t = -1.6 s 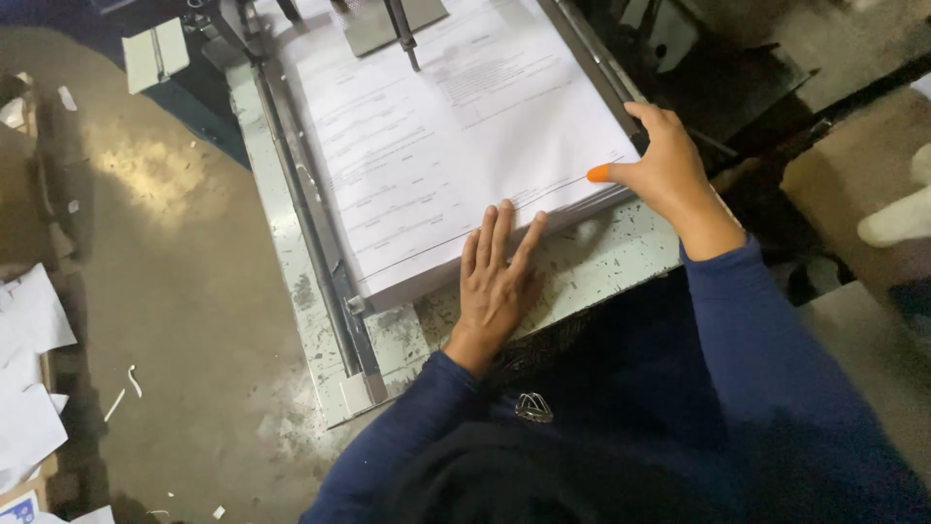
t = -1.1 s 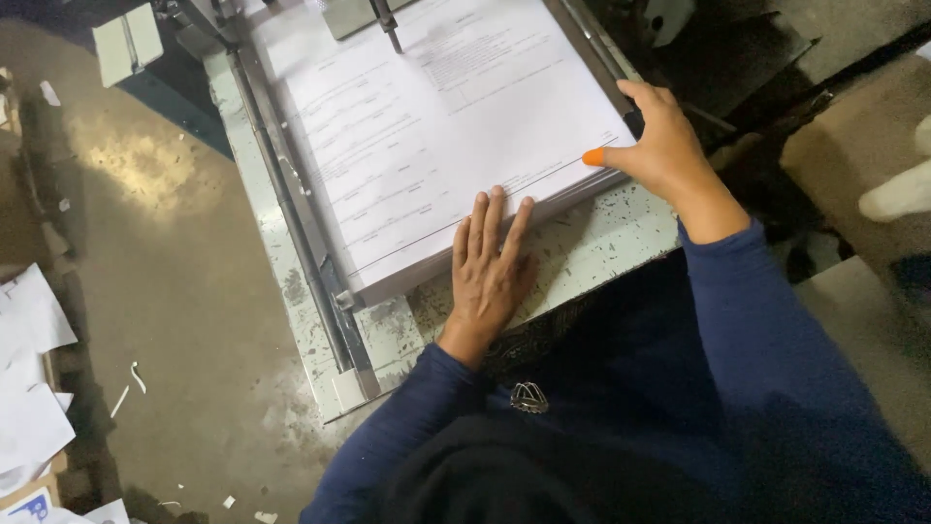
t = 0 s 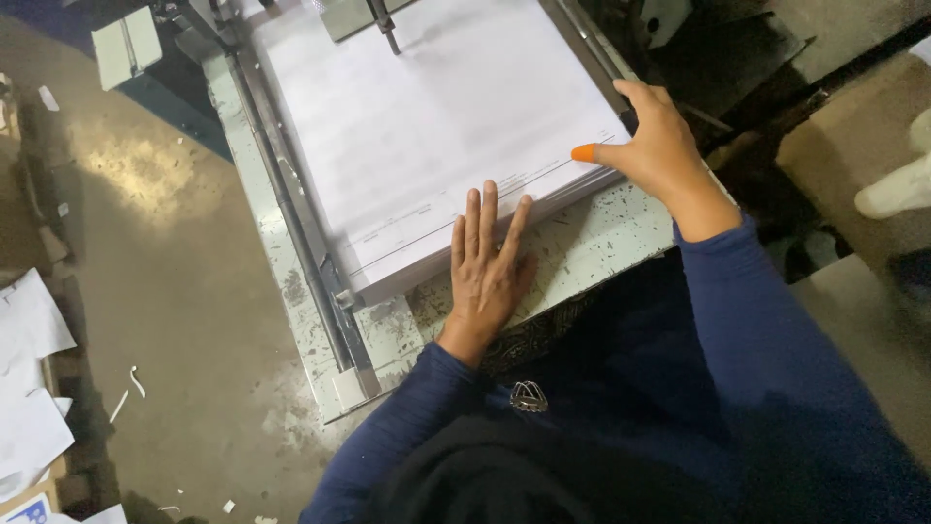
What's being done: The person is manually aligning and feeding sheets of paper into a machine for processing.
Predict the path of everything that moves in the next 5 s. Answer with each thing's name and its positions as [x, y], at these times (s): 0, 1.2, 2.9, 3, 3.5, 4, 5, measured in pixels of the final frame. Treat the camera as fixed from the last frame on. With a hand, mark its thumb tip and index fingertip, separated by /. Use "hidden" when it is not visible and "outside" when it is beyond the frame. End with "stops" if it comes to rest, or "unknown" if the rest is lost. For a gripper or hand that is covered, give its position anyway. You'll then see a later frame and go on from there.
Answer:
printed white paper sheets: [428, 116] [422, 103] [425, 94] [420, 101] [423, 98] [435, 87] [442, 104]
left hand: [523, 251]/[524, 201] [527, 248]/[517, 202] [511, 241]/[523, 198] [510, 243]/[517, 202] [509, 240]/[518, 198] [519, 241]/[520, 213] [544, 241]/[539, 194]
right hand: [579, 154]/[619, 81] [570, 154]/[611, 79] [457, 99]/outside [516, 204]/[480, 140] [629, 89]/[483, 95] [456, 89]/[376, 161] [583, 148]/[642, 62]

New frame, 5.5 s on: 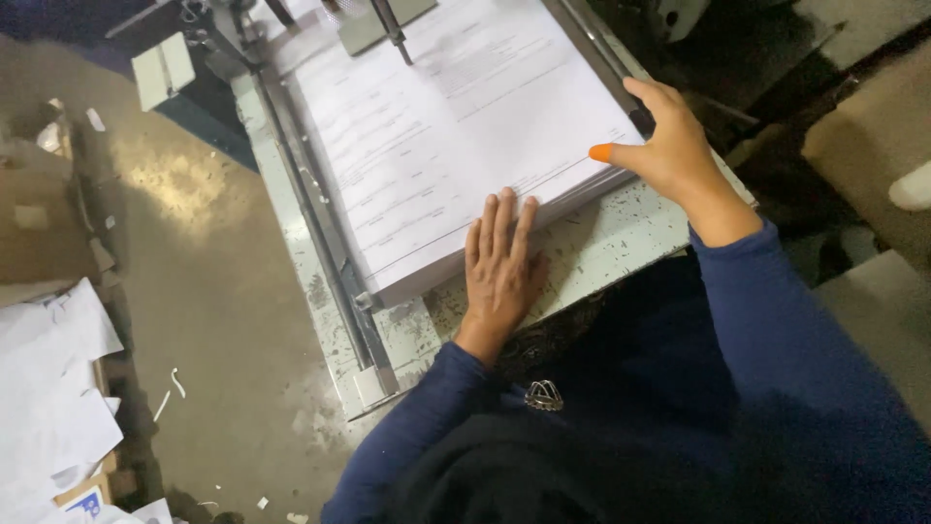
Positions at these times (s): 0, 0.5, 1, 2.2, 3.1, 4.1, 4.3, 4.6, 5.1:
left hand: [540, 250]/[529, 202] [533, 257]/[525, 212] [520, 248]/[524, 207] [542, 251]/[532, 205] stops
right hand: [598, 150]/[629, 80] [413, 254]/[422, 200] [468, 164]/[459, 130] [590, 158]/[631, 81] stops

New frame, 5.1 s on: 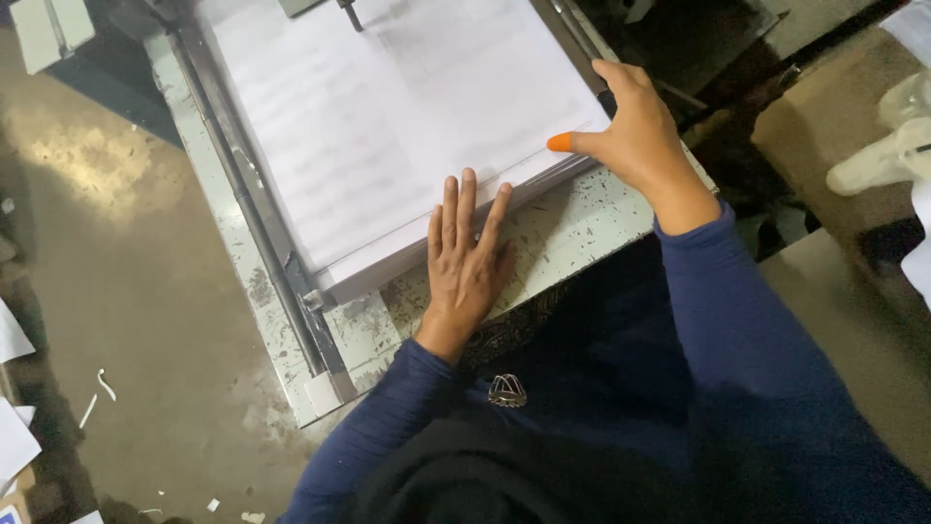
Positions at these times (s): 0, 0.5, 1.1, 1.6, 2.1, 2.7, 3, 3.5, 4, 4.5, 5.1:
printed white paper sheets: [399, 99] [397, 100] [396, 98] [396, 99] [397, 96] [389, 94] [388, 84] [390, 79] [391, 75] [394, 78] [394, 89]

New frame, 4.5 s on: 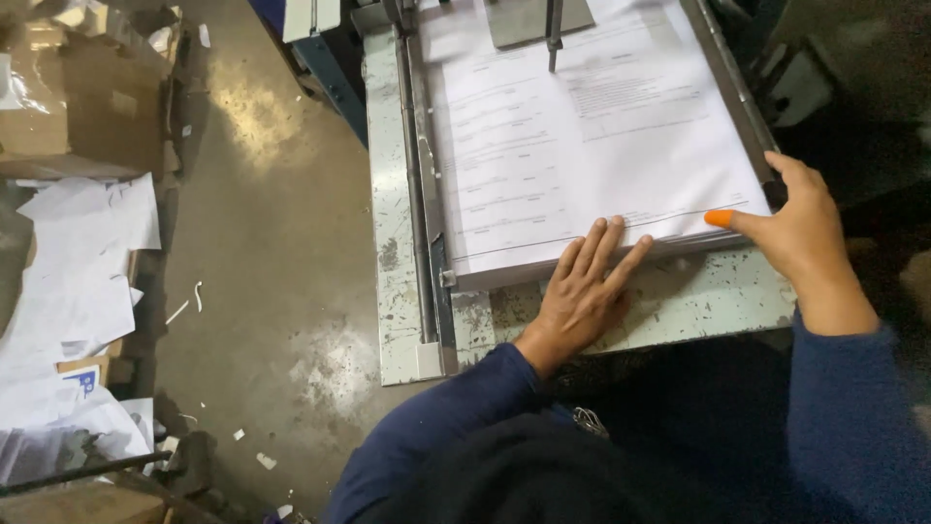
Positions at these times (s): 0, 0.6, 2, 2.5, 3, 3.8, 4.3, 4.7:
printed white paper sheets: [579, 119] [577, 128] [575, 118] [572, 132] [571, 137] stops

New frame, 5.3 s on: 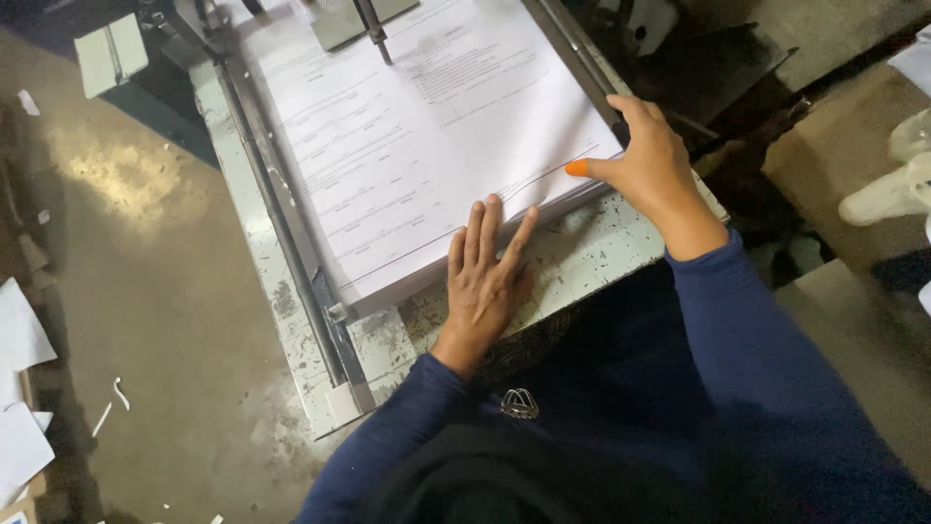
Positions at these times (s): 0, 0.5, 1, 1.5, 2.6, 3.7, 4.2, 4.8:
left hand: [523, 259]/[531, 214] [520, 266]/[528, 213] [514, 258]/[526, 211] [520, 251]/[531, 212] [511, 258]/[531, 213] [523, 255]/[528, 211] [508, 265]/[527, 210] [502, 264]/[528, 212]

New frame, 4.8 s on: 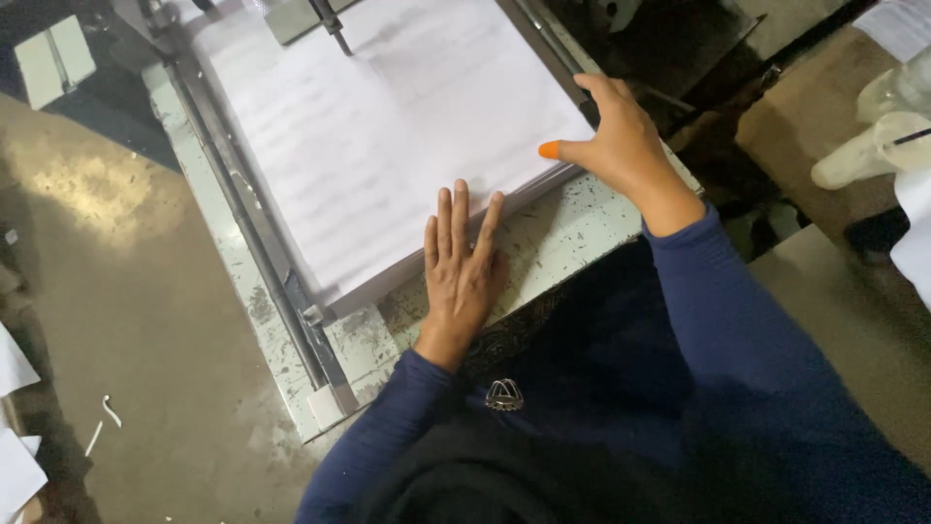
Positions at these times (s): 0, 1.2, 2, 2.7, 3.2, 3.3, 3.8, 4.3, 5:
printed white paper sheets: [386, 119] [390, 120] [389, 115] [381, 106] [378, 96] [378, 98] [374, 96] [373, 97] [372, 111]
left hand: [478, 252]/[499, 197] [491, 252]/[497, 202] [488, 250]/[499, 197] [489, 253]/[497, 200] [479, 256]/[487, 205] [473, 254]/[488, 209] [476, 254]/[488, 208] stops
right hand: [546, 149]/[577, 75] [543, 152]/[581, 80] [551, 153]/[577, 77] [551, 155]/[574, 73] [557, 157]/[577, 77] [557, 157]/[580, 76] [544, 154]/[572, 80] [545, 149]/[576, 76] [300, 195]/[287, 202]

